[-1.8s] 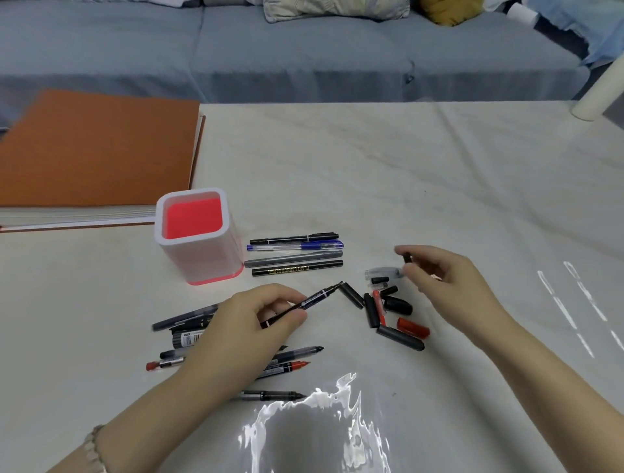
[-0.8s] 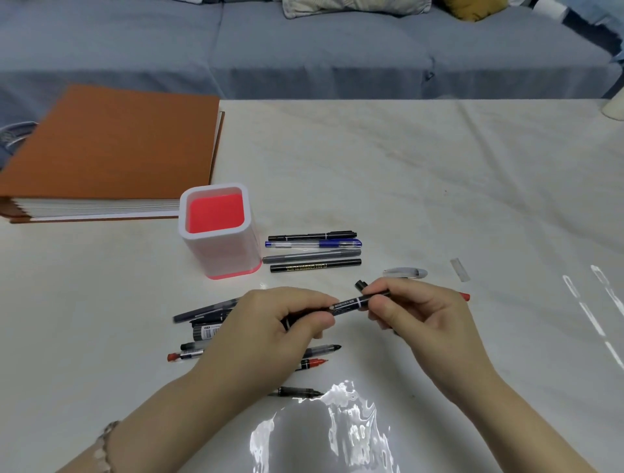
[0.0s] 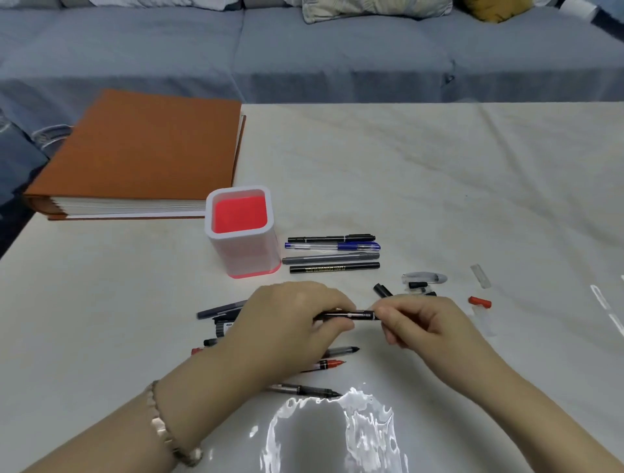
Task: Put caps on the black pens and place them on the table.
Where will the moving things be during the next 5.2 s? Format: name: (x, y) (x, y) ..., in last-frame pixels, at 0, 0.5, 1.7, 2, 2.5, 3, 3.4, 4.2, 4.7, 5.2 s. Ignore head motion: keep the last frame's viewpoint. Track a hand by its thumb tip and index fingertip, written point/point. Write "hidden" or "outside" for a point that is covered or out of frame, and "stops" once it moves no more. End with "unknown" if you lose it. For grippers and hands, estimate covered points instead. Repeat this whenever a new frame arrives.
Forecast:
black twin-tip marker: (336, 315) (339, 243) (330, 250) stops
black twin-tip marker: hidden (268, 313) (297, 291) (308, 294) (310, 305) (320, 308) (319, 306) (312, 290) (310, 309) (310, 303)
short black pen cap: (381, 315) (380, 237) hidden hidden hidden hidden hidden hidden hidden hidden
short black pen cap: (429, 295) (429, 295) (429, 295) (425, 294) (430, 287) (407, 279) (377, 293) (427, 295) (426, 297) hidden
short black pen cap: (417, 285) (417, 285) (417, 285) (417, 285) (417, 285) (417, 285) (417, 285) (417, 285) (409, 282) (405, 270)
left hand: (356, 317)/(359, 310) (240, 324)/(245, 300) (305, 288)/(308, 288) (311, 290)/(326, 284) (326, 302)/(336, 303) (337, 302)/(345, 303) (341, 304)/(347, 306) (320, 285)/(323, 298) (325, 300)/(334, 298) (327, 297)/(336, 294)
right hand: (371, 306)/(382, 341) (368, 235)/(361, 235) (424, 307)/(425, 302) (427, 300)/(428, 306) (429, 288)/(432, 290) (399, 278)/(399, 267) (370, 297)/(368, 287) (419, 296)/(413, 296) (413, 273)/(410, 274) (404, 265)/(399, 266)

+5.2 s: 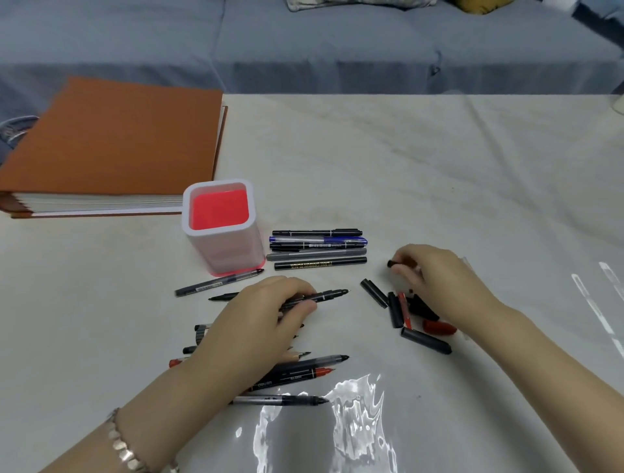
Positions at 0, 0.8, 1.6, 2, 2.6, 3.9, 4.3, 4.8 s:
black twin-tip marker: (296, 301) (297, 307) (268, 243) (258, 272) (285, 302) (318, 322) (300, 244) (313, 282)
black twin-tip marker: (229, 296) (229, 296) (229, 296) (229, 296) (229, 296) (229, 296) (229, 296) (289, 279)
short black pen cap: (394, 264) (358, 294) (289, 222) (219, 289) hidden hidden hidden (269, 265)
long black pen cap with clip: (374, 293) (374, 293) (374, 293) (372, 274) (385, 281) hidden (268, 245) (338, 306)
left hand: (313, 295)/(323, 292) (332, 294)/(339, 293) (285, 249)/(296, 246) (272, 279)/(266, 278) (282, 308)/(276, 304) (317, 317)/(324, 341) (248, 320)/(258, 298) (281, 279)/(290, 270)
right hand: (392, 260)/(387, 260) (354, 293)/(344, 290) (395, 271)/(391, 261) (371, 268)/(367, 271) (382, 276)/(375, 274) (347, 312)/(336, 302) (356, 237)/(346, 228) (447, 300)/(435, 297)

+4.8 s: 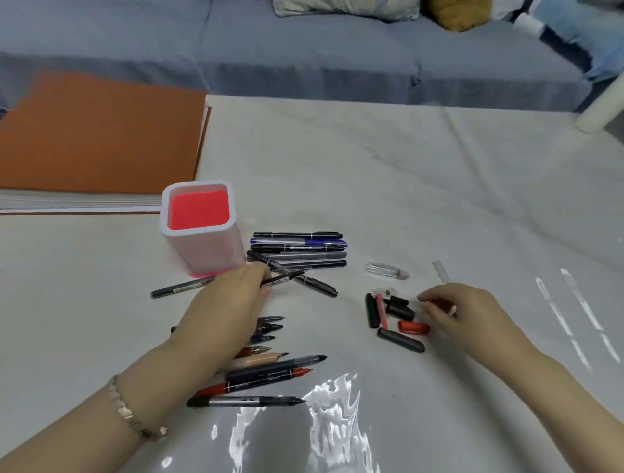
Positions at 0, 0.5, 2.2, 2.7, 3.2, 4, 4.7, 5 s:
black twin-tip marker: (270, 281) (275, 296) (279, 300) (295, 309) (298, 314) (282, 323) (229, 265) (234, 279)
short black pen cap: (399, 300) (400, 299) (340, 290) (336, 307) (319, 314) (294, 325) (204, 241) (188, 267)
long black pen cap with clip: (371, 310) (371, 310) (371, 310) (371, 310) (371, 310) (374, 311) (381, 290) (347, 295)
left hand: (263, 281)/(272, 272) (271, 297)/(283, 282) unknown
right hand: (423, 302)/(412, 299) (405, 289)/(395, 293) (337, 287)/(324, 289) (337, 302)/(325, 303) (313, 315)/(304, 311) (377, 312)/(364, 306) (371, 283)/(375, 293) (343, 295)/(344, 285)

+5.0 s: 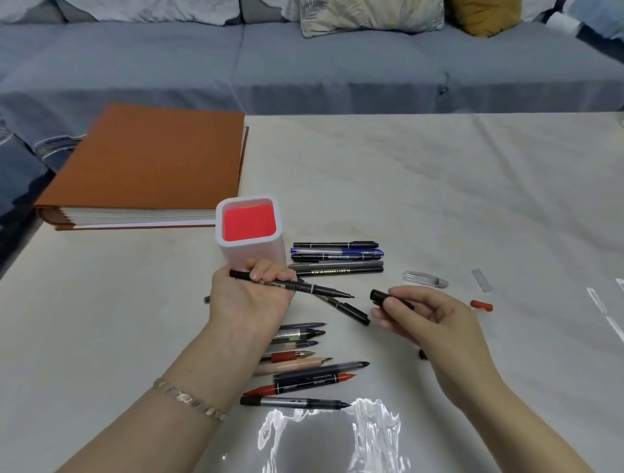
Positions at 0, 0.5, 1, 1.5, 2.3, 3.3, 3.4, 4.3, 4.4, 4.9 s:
black twin-tip marker: (330, 300) (330, 300) (330, 300) (330, 300) (330, 300) (346, 316) (343, 319) (351, 320) stops
black twin-tip marker: (291, 285) (313, 292) (350, 318) (348, 323) (369, 299) (361, 299) (361, 299) (353, 312) (350, 315) (346, 312)
short black pen cap: (239, 275) (263, 278) (295, 324) (300, 323) (261, 332) hidden hidden hidden hidden hidden
short black pen cap: (292, 277) (292, 277) (292, 277) (292, 277) (292, 277) (305, 289) (301, 290) (290, 288) (293, 292) (301, 306)
long black pen cap with clip: (355, 314) (355, 314) (355, 314) (355, 314) (355, 314) (384, 350) (380, 352) hidden hidden hidden
long black pen cap with clip: (389, 301) (375, 308) (397, 313) (386, 323) (400, 316) hidden hidden (378, 333) (377, 334) hidden
left hand: (250, 262)/(248, 263) (268, 259)/(276, 267) (330, 324)/(335, 325) (341, 326)/(348, 339) (257, 331)/(269, 276) (295, 294)/(312, 283) (311, 284)/(335, 285) (297, 282)/(296, 277) (302, 285)/(298, 283) (316, 302)/(312, 301)
right hand: (384, 301)/(385, 292) (360, 309)/(362, 297) (378, 316)/(377, 307) (366, 320)/(355, 308) (379, 306)/(373, 318) (353, 312)/(342, 334) (345, 310)/(334, 338) (349, 323)/(345, 333) (360, 335)/(343, 323) (362, 337)/(344, 314)

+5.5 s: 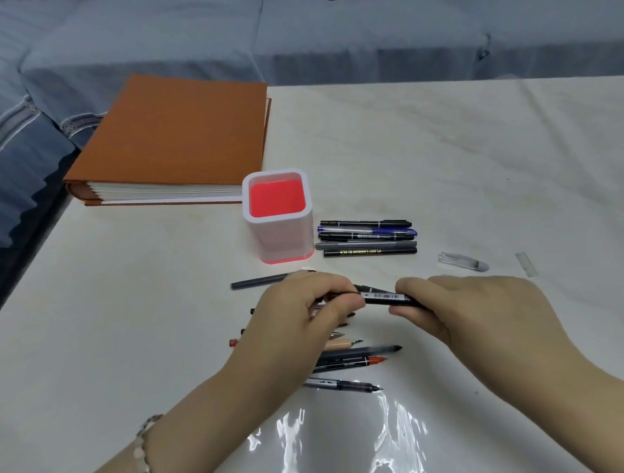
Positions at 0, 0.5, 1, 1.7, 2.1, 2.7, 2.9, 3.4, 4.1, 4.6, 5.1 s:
black twin-tip marker: (367, 237) (367, 237) (367, 237) (367, 237) (367, 237) (367, 237) (361, 237) (420, 227) (383, 305) (405, 295) (378, 303)
black twin-tip marker: (386, 299) (394, 311) (382, 322) (373, 310) (386, 306) (372, 302) stops
black twin-tip marker: (380, 291) (412, 292) (404, 302) (400, 296) (414, 293) (380, 226) (372, 228) (432, 232) (388, 281) (401, 288) (392, 299)
short black pen cap: hidden hidden hidden hidden hidden hidden hidden (382, 285) (343, 298) (307, 273) (326, 285)
short black pen cap: hidden (311, 291) (320, 299) (331, 300) (344, 296) (332, 297) stops
short black pen cap: (336, 296) (279, 290) (283, 295) (305, 300) (298, 291) (289, 281) (286, 278) (356, 292) (312, 298) (297, 291) (282, 284)
long black pen cap with clip: hidden (446, 316) (439, 323) (435, 309) (439, 305) hidden hidden hidden (423, 304) (441, 305) (435, 312)
black pen with gold lettering: (370, 252) (370, 252) (370, 252) (370, 252) (370, 252) (370, 252) (372, 268) (371, 275) (370, 290) stops
left hand: (364, 291)/(377, 312) (331, 294)/(330, 288) (339, 307)/(340, 300) (356, 314)/(361, 306) (371, 296)/(375, 299) (327, 264)/(333, 258) (307, 265)/(319, 261) (400, 284)/(404, 287) (356, 290)/(359, 309) (303, 266)/(332, 258) (327, 282)/(334, 282)
right hand: (398, 282)/(416, 311) (400, 311)/(413, 329) (394, 323)/(408, 345) (387, 310)/(409, 333) (392, 298)/(412, 330) (375, 231)/(381, 227) (370, 235)/(378, 230) (395, 251)/(381, 264) (398, 303)/(392, 309) (422, 289)/(408, 305) (436, 315)/(404, 306)

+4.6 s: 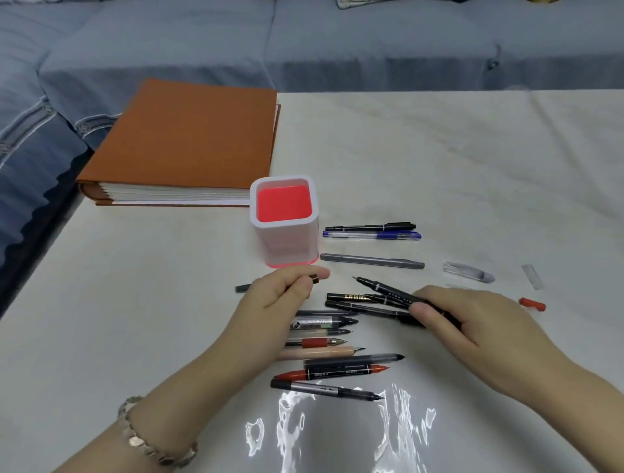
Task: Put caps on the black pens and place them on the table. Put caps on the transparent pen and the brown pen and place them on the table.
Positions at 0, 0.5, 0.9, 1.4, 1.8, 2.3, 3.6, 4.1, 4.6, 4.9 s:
black twin-tip marker: (409, 306) (382, 313) (385, 322) (398, 296) (393, 307) (389, 318) hidden (376, 286) (395, 291) (395, 291)
black twin-tip marker: (406, 298) (395, 309) (389, 313) (401, 284) (407, 286) (405, 298) (399, 281) (376, 275) (384, 268) (384, 268)
short black pen cap: (312, 280) (330, 293) (339, 305) (360, 256) (367, 253) (360, 272) (365, 267) (337, 273) (344, 265) (344, 265)
short black pen cap: (301, 298) (286, 290) (303, 298) (311, 302) (318, 305) (332, 307) hidden (337, 285) hidden hidden
long black pen cap with clip: (446, 317) (438, 323) (433, 324) (441, 309) (447, 314) (448, 321) hidden (408, 281) (413, 271) (413, 271)
transparent pen with dark ends: (245, 288) (245, 288) (245, 288) (245, 288) (245, 288) (245, 288) (245, 288) (281, 283) (364, 295) (375, 302)
left hand: (308, 273)/(337, 266) (331, 290)/(338, 291) (348, 304)/(359, 307) (337, 263)/(342, 250) (336, 310)/(330, 279) (341, 319)/(334, 298) (301, 285)/(312, 277) (275, 279)/(274, 277) (351, 294)/(358, 301) (359, 304)/(366, 308)
right hand: (426, 301)/(412, 315) (440, 328)/(408, 317) (405, 309)/(415, 335) (401, 297)/(407, 309) (397, 307)/(401, 317) (403, 320)/(403, 334) (411, 279)/(397, 297) (401, 295)/(393, 269) (473, 299)/(472, 293) (455, 285)/(454, 280)

